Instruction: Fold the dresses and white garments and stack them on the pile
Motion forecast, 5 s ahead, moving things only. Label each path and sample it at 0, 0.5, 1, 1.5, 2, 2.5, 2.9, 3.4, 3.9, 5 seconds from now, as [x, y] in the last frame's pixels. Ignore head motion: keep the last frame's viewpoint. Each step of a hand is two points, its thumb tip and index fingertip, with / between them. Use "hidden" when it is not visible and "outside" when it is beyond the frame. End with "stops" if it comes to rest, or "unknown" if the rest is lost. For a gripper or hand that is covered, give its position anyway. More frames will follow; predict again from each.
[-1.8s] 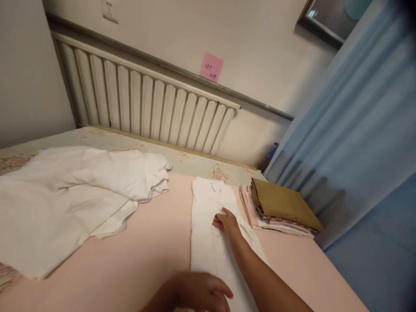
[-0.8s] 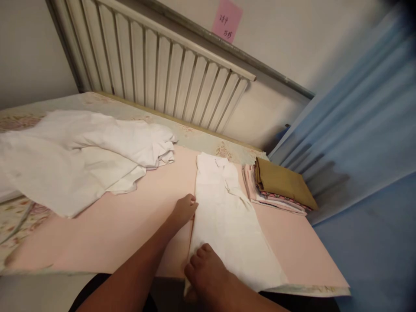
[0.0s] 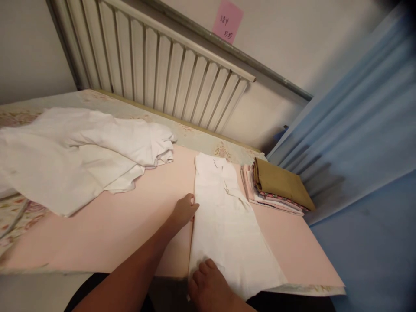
white sleeveless dress: [226, 224] [225, 223] [225, 223] [228, 220] [232, 221] stops
left hand: [197, 204]/[195, 197] [195, 209]/[196, 196] [195, 208]/[196, 197] [196, 223]/[196, 215] [196, 272]/[198, 262] [199, 287]/[197, 293] [203, 306]/[195, 304] [204, 304]/[195, 297] [188, 304]/[191, 285] outside
right hand: [186, 296]/[192, 288] [186, 303]/[193, 303] [203, 309]/outside [218, 238]/[211, 225] stops

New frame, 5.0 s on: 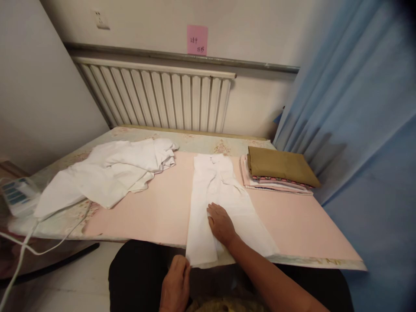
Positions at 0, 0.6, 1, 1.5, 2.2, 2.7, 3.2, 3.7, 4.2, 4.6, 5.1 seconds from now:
white sleeveless dress: [221, 204] [221, 202] [219, 198] [213, 190] [212, 191] [213, 188] [215, 191] [215, 191] [216, 194] [217, 198] [216, 198]
left hand: [189, 265]/[190, 274] [185, 242]/[187, 230] [197, 203]/[198, 194] [201, 204]/[200, 194] [203, 207]/[201, 196] [203, 206]/[200, 195] [203, 205]/[201, 194] [202, 204]/[200, 194] stops
right hand: [212, 217]/[206, 210] [212, 217]/[205, 208] [213, 214]/[206, 213] [197, 156]/[197, 159] [194, 158]/[196, 156] [189, 169]/[190, 163] [187, 167]/[192, 161] [183, 175]/[187, 168] [242, 211]/[239, 205] [262, 225]/[260, 222] [254, 227]/[252, 227]

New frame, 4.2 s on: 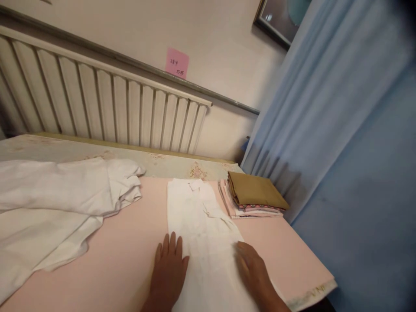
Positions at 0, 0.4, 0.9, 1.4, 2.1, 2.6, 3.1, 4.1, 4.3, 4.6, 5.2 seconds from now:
white sleeveless dress: [205, 237] [205, 243] [206, 244] [202, 243] [200, 241] [199, 237] [201, 235] [197, 230] stops
right hand: [240, 256]/[234, 247] [262, 271]/[257, 265] [261, 280]/[259, 280] outside [229, 285]/[224, 265] [211, 218]/[207, 206] [215, 191]/[213, 189] [205, 184]/[207, 182] [204, 183]/[204, 181] [202, 182]/[203, 179] [202, 198]/[202, 191]

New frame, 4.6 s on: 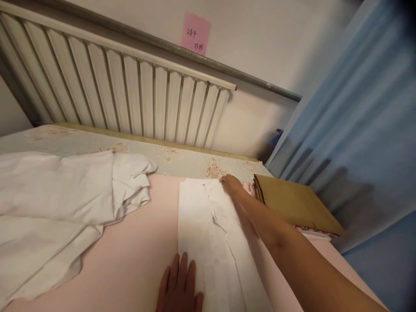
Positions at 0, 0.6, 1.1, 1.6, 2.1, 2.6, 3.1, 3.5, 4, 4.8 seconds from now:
white sleeveless dress: [213, 245] [214, 247] [218, 259] [228, 286] [236, 302] [238, 303] [235, 302] [235, 301] [234, 295] [232, 292]
left hand: [195, 290]/[195, 263] [196, 289]/[195, 264] [197, 292]/[197, 264] outside outside outside outside outside outside outside/[225, 307]
right hand: [220, 183]/[221, 179] [220, 204]/[221, 195] [232, 247]/[227, 231] outside/[249, 310] outside outside outside outside outside outside

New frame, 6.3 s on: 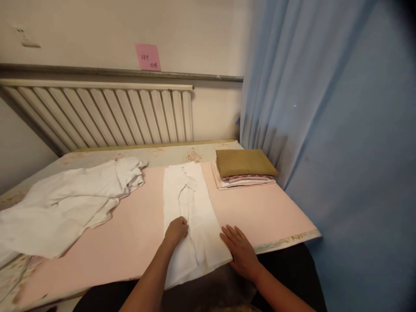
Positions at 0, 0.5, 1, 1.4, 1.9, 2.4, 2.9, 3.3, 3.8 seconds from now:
left hand: [183, 227]/[186, 228] [189, 228]/[190, 227] [190, 230]/[191, 229] [189, 230]/[191, 229] [186, 232]/[190, 228] [155, 249]/[167, 237] [162, 243]/[174, 235] [155, 264]/[168, 243] [161, 268]/[172, 244]
right hand: [229, 254]/[220, 235] [228, 255]/[220, 235] [226, 251]/[219, 233] [223, 236]/[213, 225] [214, 241]/[206, 228] stops

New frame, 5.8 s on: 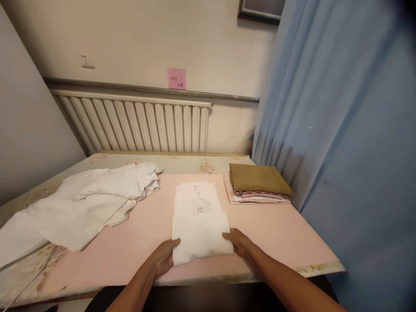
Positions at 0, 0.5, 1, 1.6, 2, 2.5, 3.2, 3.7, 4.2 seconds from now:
left hand: [182, 238]/[187, 240] [184, 243]/[186, 242] [184, 235]/[183, 225] [200, 238]/[199, 225] stops

